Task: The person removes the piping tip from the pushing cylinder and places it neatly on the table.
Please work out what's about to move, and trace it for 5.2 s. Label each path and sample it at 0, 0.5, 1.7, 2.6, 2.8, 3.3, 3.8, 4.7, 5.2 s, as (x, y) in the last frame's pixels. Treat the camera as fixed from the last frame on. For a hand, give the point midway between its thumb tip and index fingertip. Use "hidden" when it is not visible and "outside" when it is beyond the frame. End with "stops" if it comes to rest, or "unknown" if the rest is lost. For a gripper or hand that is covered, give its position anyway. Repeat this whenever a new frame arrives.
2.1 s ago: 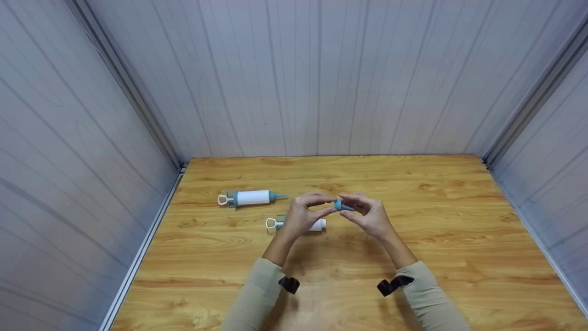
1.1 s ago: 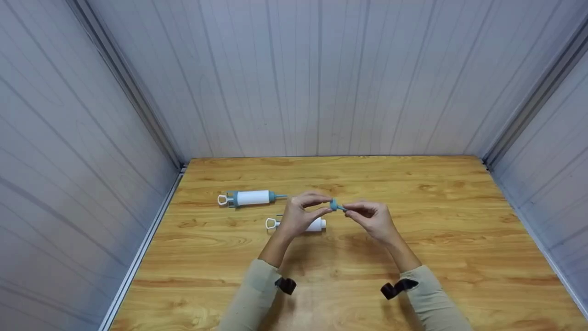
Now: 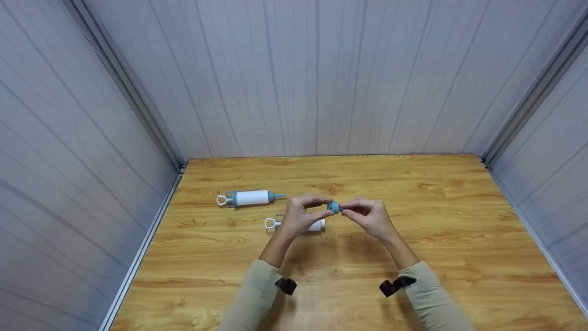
long blue piping tip: (339, 208) (339, 207) (339, 206) (337, 206) (337, 206) (335, 206) (334, 206) (352, 197) (359, 197)
blue screw collar ring: (335, 208) (335, 207) (337, 206) (339, 205) (339, 205) (342, 205) (353, 204) (382, 198) (392, 199)
left hand: (330, 205) (330, 205) (332, 204) (328, 205) (328, 206) (326, 205) (326, 204) (343, 196) (351, 196)
right hand: (339, 208) (339, 208) (337, 206) (339, 205) (338, 205) (342, 205) (352, 204) (382, 199) (390, 200)

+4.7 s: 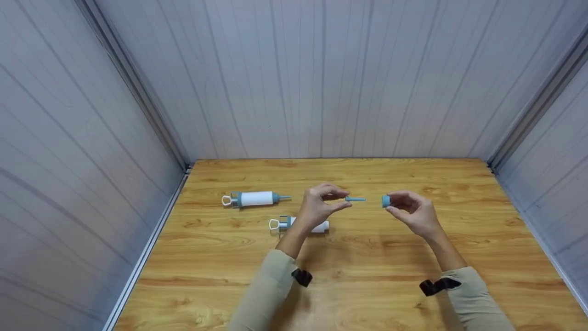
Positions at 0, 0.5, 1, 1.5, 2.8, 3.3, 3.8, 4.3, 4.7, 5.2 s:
long blue piping tip: (356, 200) (363, 200) (367, 208) (370, 220) (372, 229) stops
blue screw collar ring: (386, 200) (396, 202) (402, 209) (405, 219) (404, 227) stops
left hand: (347, 198) (354, 199) (360, 208) (364, 218) (366, 227) (366, 227) (367, 225) (366, 214) (357, 202) (333, 194)
right hand: (386, 202) (394, 203) (403, 209) (405, 218) (403, 226) (402, 227) (402, 226) (403, 215) (393, 209) (377, 204)

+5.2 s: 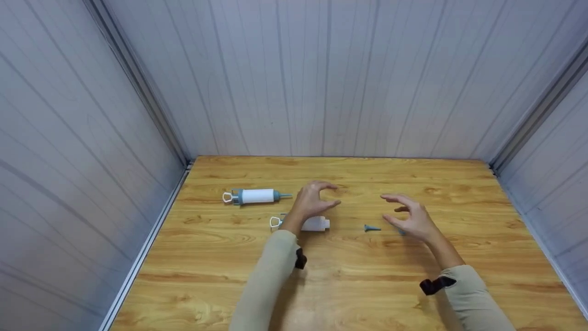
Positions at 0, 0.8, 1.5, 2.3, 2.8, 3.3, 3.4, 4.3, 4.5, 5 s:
white piping syringe with blue nozzle: (258, 196) (258, 196) (258, 196) (260, 196) (259, 195) (258, 194) (259, 194) (268, 188) (272, 186) (286, 183)
left hand: (335, 193) (300, 186) (272, 186) (256, 192) (253, 194) (251, 193) (252, 192) (261, 186) (266, 184) (280, 182)
right hand: (379, 204) (361, 206) (369, 200) (372, 199) (373, 200) (373, 198) (373, 198) (370, 192) (368, 189) (361, 186)

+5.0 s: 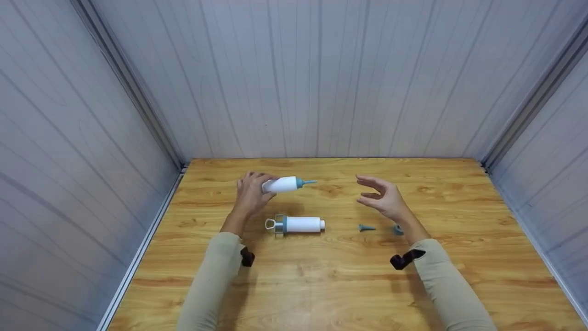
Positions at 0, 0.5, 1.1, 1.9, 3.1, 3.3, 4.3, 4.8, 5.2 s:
white piping syringe with blue nozzle: (280, 185) (293, 187) (313, 189) (323, 192) (325, 201) (326, 203) stops
left hand: (274, 184) (287, 186) (307, 188) (317, 191) (317, 202) (316, 202) stops
right hand: (355, 186) (353, 189) (347, 189) (342, 191) (345, 199) stops

